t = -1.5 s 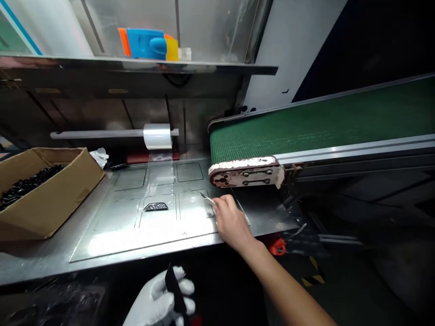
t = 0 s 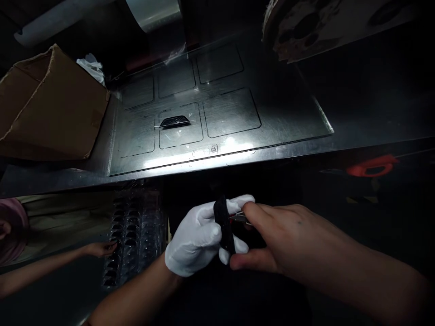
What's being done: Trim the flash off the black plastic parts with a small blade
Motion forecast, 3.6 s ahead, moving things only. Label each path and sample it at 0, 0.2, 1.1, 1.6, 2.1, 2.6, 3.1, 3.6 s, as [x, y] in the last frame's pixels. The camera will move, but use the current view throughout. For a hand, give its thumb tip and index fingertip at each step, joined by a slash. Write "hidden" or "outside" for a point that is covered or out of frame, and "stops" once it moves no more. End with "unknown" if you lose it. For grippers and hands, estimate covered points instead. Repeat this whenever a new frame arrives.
black plastic part: [224, 226] [224, 227] [231, 224] [231, 224] [222, 216] [223, 216] [222, 213] [220, 209]
white utility knife marked A06: [243, 218] [244, 222] [247, 209] [245, 202] [250, 201] [241, 208] [243, 213] [244, 215]
left hand: [222, 227]/[242, 204] [224, 226]/[243, 202] [239, 233]/[248, 209] [243, 232]/[247, 210] [225, 215]/[237, 202] [233, 222]/[237, 200] [230, 217]/[234, 200] [223, 206]/[227, 193]
right hand: [230, 263]/[251, 229] [230, 262]/[256, 234] [261, 212]/[240, 194] [256, 204]/[241, 192] [261, 208]/[248, 199] [252, 214]/[242, 210] [261, 220]/[250, 220] [260, 220]/[251, 220]

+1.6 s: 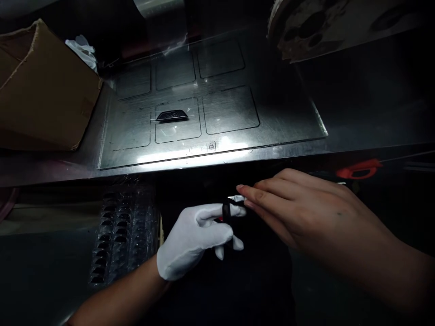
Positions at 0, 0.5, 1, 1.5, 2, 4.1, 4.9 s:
black plastic part: [227, 222] [218, 214] [219, 214] [218, 210] [216, 206] [213, 190] [220, 198]
white utility knife marked A06: [242, 200] [245, 200] [236, 207] [237, 211] [238, 213] [284, 117] [284, 117]
red air blow gun: [358, 169] [358, 169] [358, 169] [358, 169] [358, 169] hidden [299, 218]
left hand: [239, 230]/[243, 208] [222, 213]/[234, 200] [229, 220]/[234, 197] [227, 215]/[230, 197] [219, 204]/[223, 190] [218, 189]/[218, 187] [211, 179]/[211, 178]
right hand: [253, 202]/[238, 190] [258, 207]/[245, 197] [248, 212]/[238, 208] [256, 218]/[245, 218] [255, 218]/[246, 217] unknown

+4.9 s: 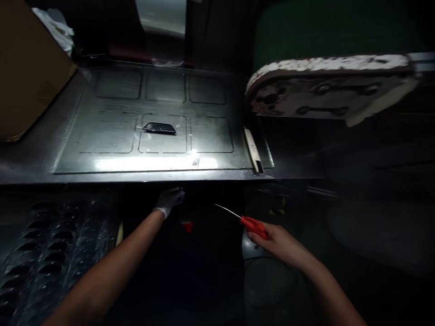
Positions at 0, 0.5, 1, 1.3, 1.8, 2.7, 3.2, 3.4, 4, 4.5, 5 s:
black plastic part: [195, 209] [204, 218] [191, 207] [181, 207] [231, 211] [231, 161] [152, 109] [155, 111] [155, 104] [166, 119] [160, 134]
white utility knife marked A06: [253, 149] [253, 149] [253, 149] [253, 149] [253, 149] [253, 149] [253, 149] [253, 149] [253, 140] [258, 143] [218, 139]
red air blow gun: [254, 226] [299, 192] [292, 191] stops
black plastic part: [159, 129] [159, 129] [159, 129] [159, 129] [159, 129] [159, 129] [159, 129] [159, 129] [170, 131] [170, 135] [169, 154]
left hand: [185, 191]/[184, 189] [208, 219]/[208, 211] [188, 208]/[194, 195] [190, 215]/[193, 200] [190, 210]/[202, 204] [168, 198]/[180, 201] [126, 157]/[134, 147] [128, 157]/[136, 146] [159, 127]/[170, 127] [165, 135]/[171, 138] [153, 158]/[163, 159]
right hand: [252, 231]/[249, 228] [284, 189]/[284, 190] [214, 226]/[212, 222] [195, 223]/[192, 221] [234, 219]/[234, 235] [225, 172]/[223, 177] [166, 110]/[174, 114] [168, 113]/[175, 115] [246, 154]/[247, 154] [261, 149]/[253, 143] [223, 144]/[213, 137]

